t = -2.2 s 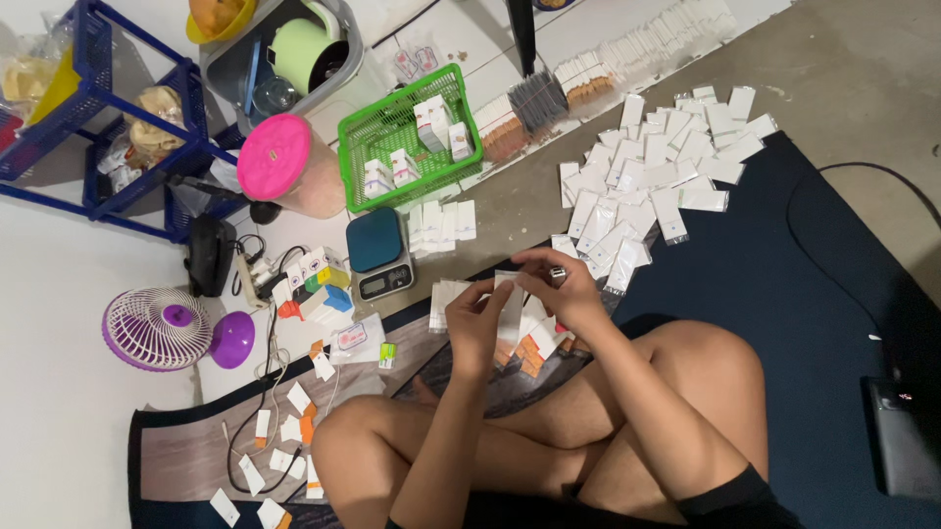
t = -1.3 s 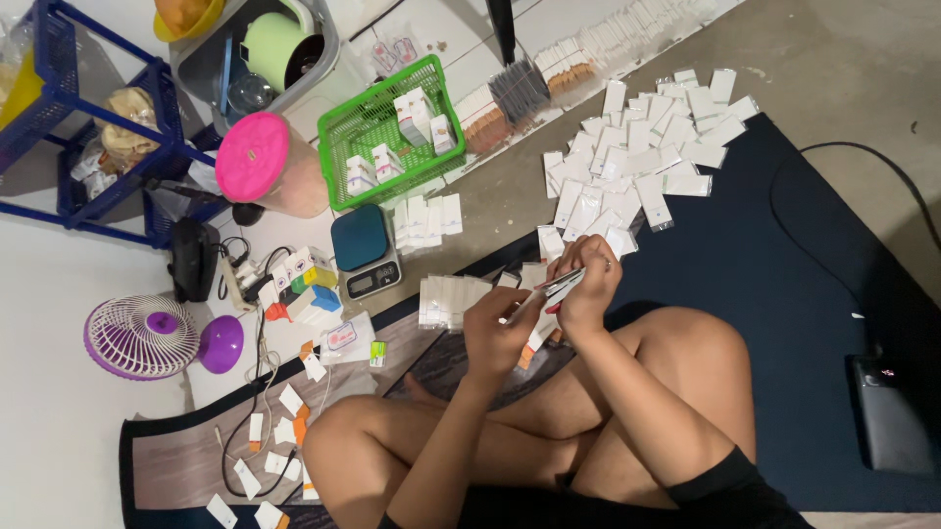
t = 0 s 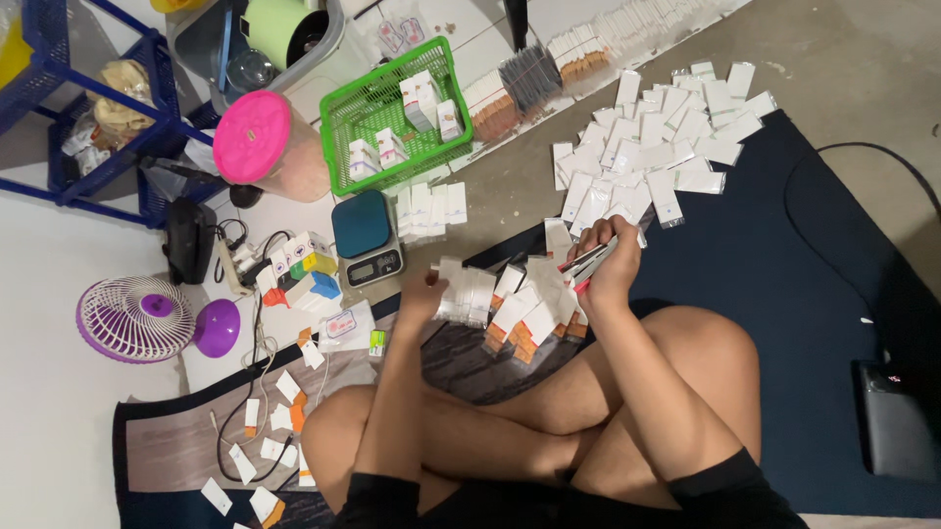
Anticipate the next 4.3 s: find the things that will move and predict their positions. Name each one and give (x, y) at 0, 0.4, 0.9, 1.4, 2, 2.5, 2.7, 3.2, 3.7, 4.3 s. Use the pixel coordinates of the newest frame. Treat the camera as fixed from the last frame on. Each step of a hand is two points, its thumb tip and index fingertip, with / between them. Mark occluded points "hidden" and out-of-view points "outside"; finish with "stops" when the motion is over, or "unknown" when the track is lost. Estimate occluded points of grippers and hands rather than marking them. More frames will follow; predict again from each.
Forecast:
metal and pink stapler: (588, 263) (588, 260) (594, 259) (579, 268) (566, 269) (532, 300) (530, 299) (544, 264) stops
white card in clear sleeve: hidden hidden hidden (458, 195) (475, 223) (475, 275) (472, 279) (478, 262) (484, 261) (488, 272)
left hand: (447, 280)/(442, 272) (482, 298)/(477, 289) (464, 257)/(464, 264) (457, 202)/(451, 204) (483, 227)/(493, 220) (478, 259)/(492, 238) (471, 262)/(481, 273) (453, 266)/(456, 264) (450, 270)/(453, 270) (474, 277)/(472, 268)
right hand: (617, 215)/(606, 241) (614, 214)/(604, 240) (615, 212)/(607, 238) (592, 221)/(587, 247) (570, 224)/(572, 246) (499, 261)/(492, 255) (492, 280)/(482, 259) (503, 260)/(504, 243) (510, 261)/(513, 249) (511, 256)/(509, 249)

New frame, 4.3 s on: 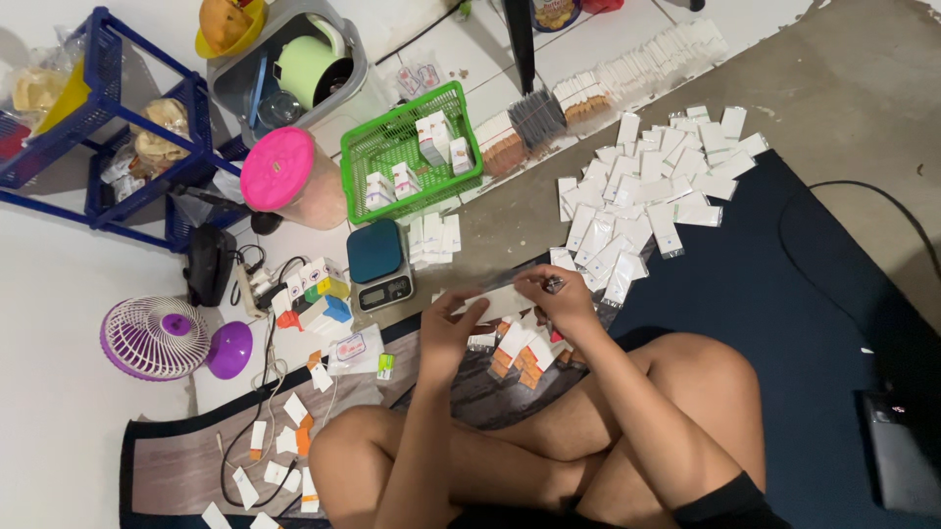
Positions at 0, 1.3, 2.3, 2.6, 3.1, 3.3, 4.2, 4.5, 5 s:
metal and pink stapler: (554, 289) (556, 290) (555, 291) (552, 297) (547, 302) (547, 303) (536, 306) stops
white card in clear sleeve: (497, 297) (491, 302) (496, 306) (496, 316) (493, 321) (490, 312) (479, 296) (486, 288) (484, 287)
left hand: (484, 301)/(481, 293) (475, 301)/(474, 290) (476, 305)/(478, 301) (470, 315)/(474, 309) (476, 316)/(477, 309) (473, 310)/(472, 300) (501, 289)/(504, 297) (461, 280)/(468, 286) (450, 273)/(454, 285)
right hand: (519, 282)/(517, 275) (515, 291)/(514, 286) (512, 290)/(509, 283) (514, 303)/(505, 298) (507, 312)/(504, 310) (509, 301)/(502, 304) (501, 305)/(500, 302) (503, 299)/(500, 296) (499, 306)/(503, 287)

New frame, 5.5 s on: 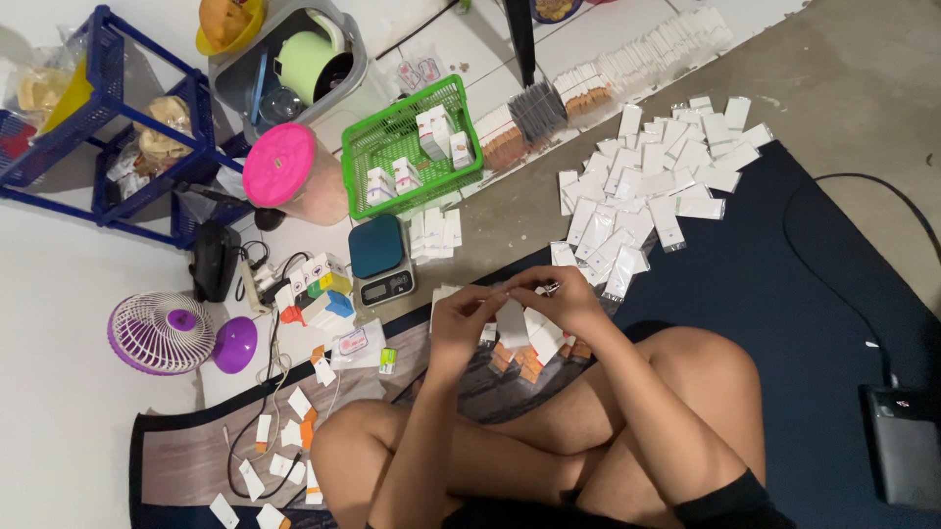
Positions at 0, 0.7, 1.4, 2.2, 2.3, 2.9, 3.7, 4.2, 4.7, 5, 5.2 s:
metal and pink stapler: (547, 292) (551, 290) (552, 292) (576, 302) (577, 302) (578, 302) (597, 287) (600, 291) (577, 294) (542, 321) (535, 302)
white card in clear sleeve: (510, 319) (507, 319) (514, 320) (536, 318) (536, 321) (552, 327) hidden hidden hidden hidden hidden
white card in clear sleeve: hidden hidden hidden hidden hidden hidden hidden (426, 230) (418, 229) (448, 261) (474, 286)
left hand: (510, 294)/(506, 291) (474, 288)/(481, 277) (518, 291)/(514, 288) (551, 308)/(549, 310) (555, 307)/(552, 309) (558, 330)/(560, 313) (469, 282)/(467, 285) (431, 246)/(428, 243) (428, 228)/(424, 223) (464, 253)/(455, 243) (497, 280)/(485, 271)
right hand: (507, 289)/(500, 281) (514, 287)/(516, 271) (510, 289)/(505, 284) (593, 268)/(594, 261) (593, 268)/(595, 262) (598, 255)/(599, 253) (613, 244)/(608, 244) (609, 246)/(603, 246) (583, 258)/(572, 262) (523, 281)/(523, 272) (498, 299)/(498, 275)

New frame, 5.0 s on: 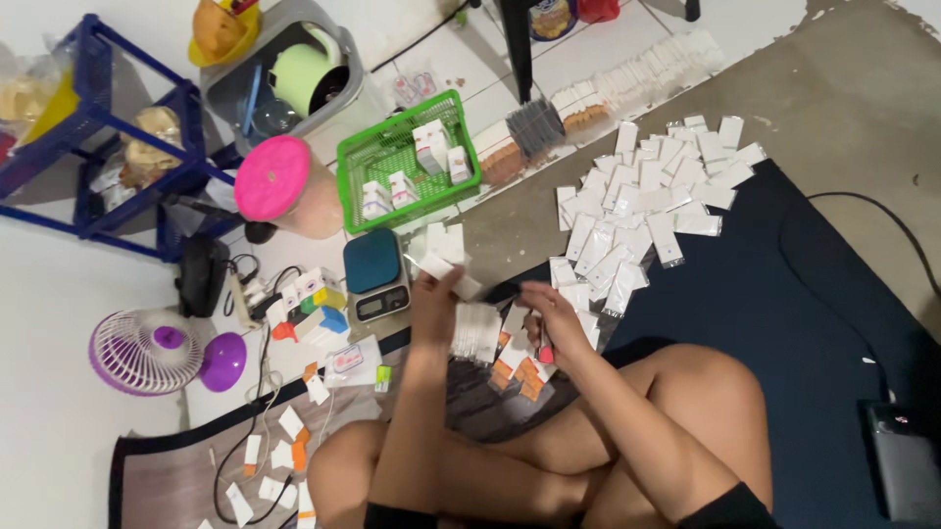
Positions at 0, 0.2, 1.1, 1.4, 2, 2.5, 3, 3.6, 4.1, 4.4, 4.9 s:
metal and pink stapler: (543, 335) (538, 318) (561, 303) (562, 302) (567, 303) (561, 317) (550, 313) (541, 322) (542, 321) (541, 321) (555, 310)
white card in clear sleeve: (448, 275) (476, 301) (507, 303) (510, 303) (507, 308) (502, 328) (494, 309) (487, 300) (490, 294) (491, 294) (510, 323)
left hand: (464, 267)/(455, 257) (498, 295)/(486, 285) (471, 302)/(475, 302) (474, 303)/(476, 308) (484, 308)/(480, 299) (472, 330)/(486, 323) (498, 310)/(496, 317) (499, 291)/(508, 297) (460, 285)/(465, 291) (458, 281)/(461, 277) (505, 298)/(503, 293)
right hand: (524, 295)/(523, 286) (500, 314)/(500, 290) (528, 291)/(526, 284) (528, 290)/(527, 281) (531, 293)/(523, 283) (531, 323)/(517, 321) (514, 309)/(514, 288) (508, 315)/(504, 309) (507, 311)/(506, 303) (509, 311)/(507, 301) (516, 311)/(514, 285)

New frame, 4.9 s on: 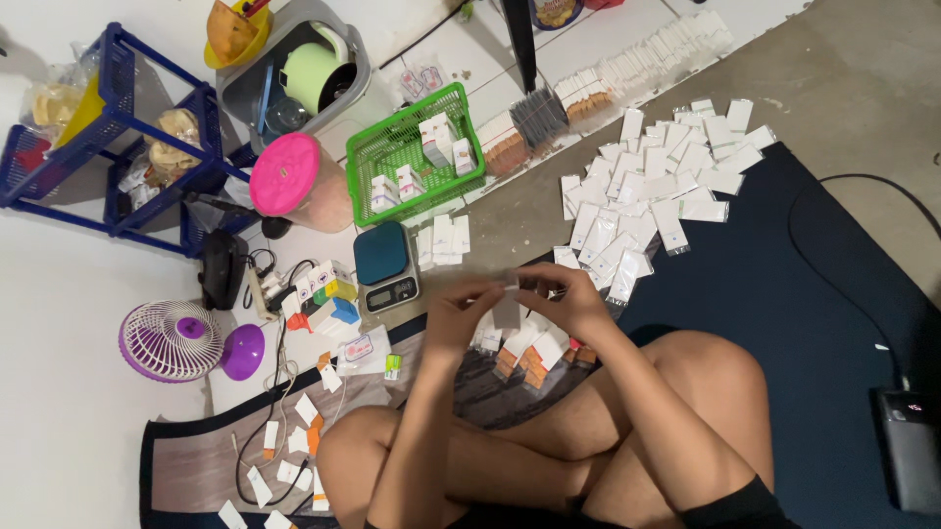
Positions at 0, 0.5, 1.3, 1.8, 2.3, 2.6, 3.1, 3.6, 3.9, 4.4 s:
metal and pink stapler: (551, 295) (552, 299) (557, 297) (557, 298) (562, 294) (575, 304) (591, 291) (585, 306) (587, 307) (586, 294)
white card in clear sleeve: (507, 309) (512, 328) (512, 315) (512, 315) (527, 324) (543, 350) (545, 316) (542, 324) (549, 327) (561, 327)
left hand: (502, 284)/(501, 280) (500, 298)/(503, 294) (516, 302)/(513, 300) (510, 293)/(510, 294) (532, 309)/(525, 304) (553, 335)/(547, 334) (547, 315)/(539, 314) (559, 310)/(557, 310) (564, 315)/(561, 317) (568, 341)/(575, 313)
right hand: (513, 297)/(511, 271) (516, 290)/(513, 286) (520, 293)/(523, 277) (520, 289)/(522, 272) (524, 288)/(521, 289) (574, 257)/(579, 238) (615, 248)/(597, 274) (612, 266)/(597, 274) (615, 266)/(600, 274) (607, 252)/(589, 258)

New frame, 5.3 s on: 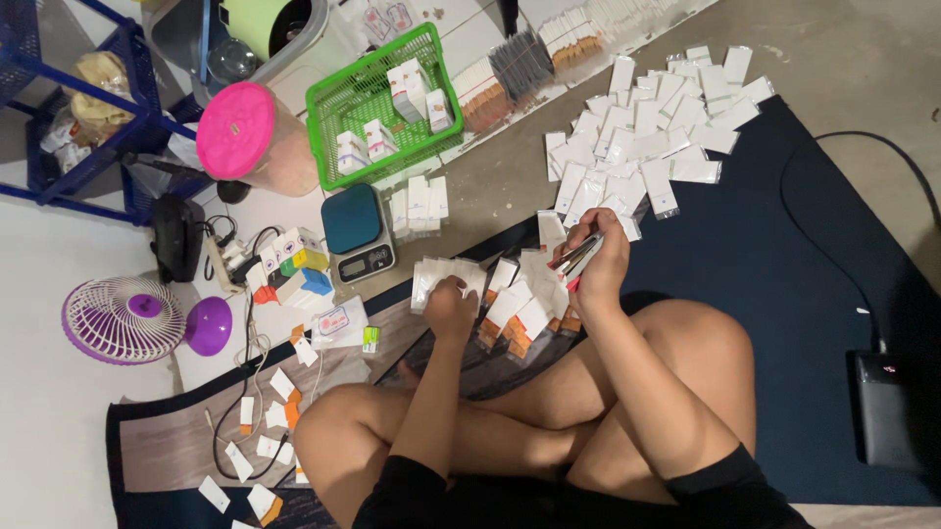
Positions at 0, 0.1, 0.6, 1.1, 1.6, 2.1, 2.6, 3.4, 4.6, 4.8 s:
metal and pink stapler: (579, 256) (580, 257) (588, 261) (585, 265) (546, 253) (545, 251) (547, 250) (552, 251) (547, 265) (542, 261)
white card in clear sleeve: hidden hidden hidden (406, 199) (464, 240) (479, 259) (484, 259) (490, 270) (483, 284) (475, 275)
left hand: (470, 294)/(461, 288) (473, 292)/(459, 284) (429, 209)/(413, 206) (419, 212)/(416, 209) (481, 233)/(476, 225) (448, 257)/(445, 253) (445, 263)/(446, 262) (468, 263)/(463, 255) (467, 280)/(466, 268) (462, 273)/(444, 244)
right hand: (603, 213)/(586, 220) (604, 212)/(586, 220) (607, 216)/(589, 225) (598, 220)/(581, 228) (507, 253)/(507, 233) (507, 253)/(506, 248) (511, 248)/(510, 239) (506, 255)/(505, 248) (503, 274)/(499, 270) (496, 273)/(493, 256)

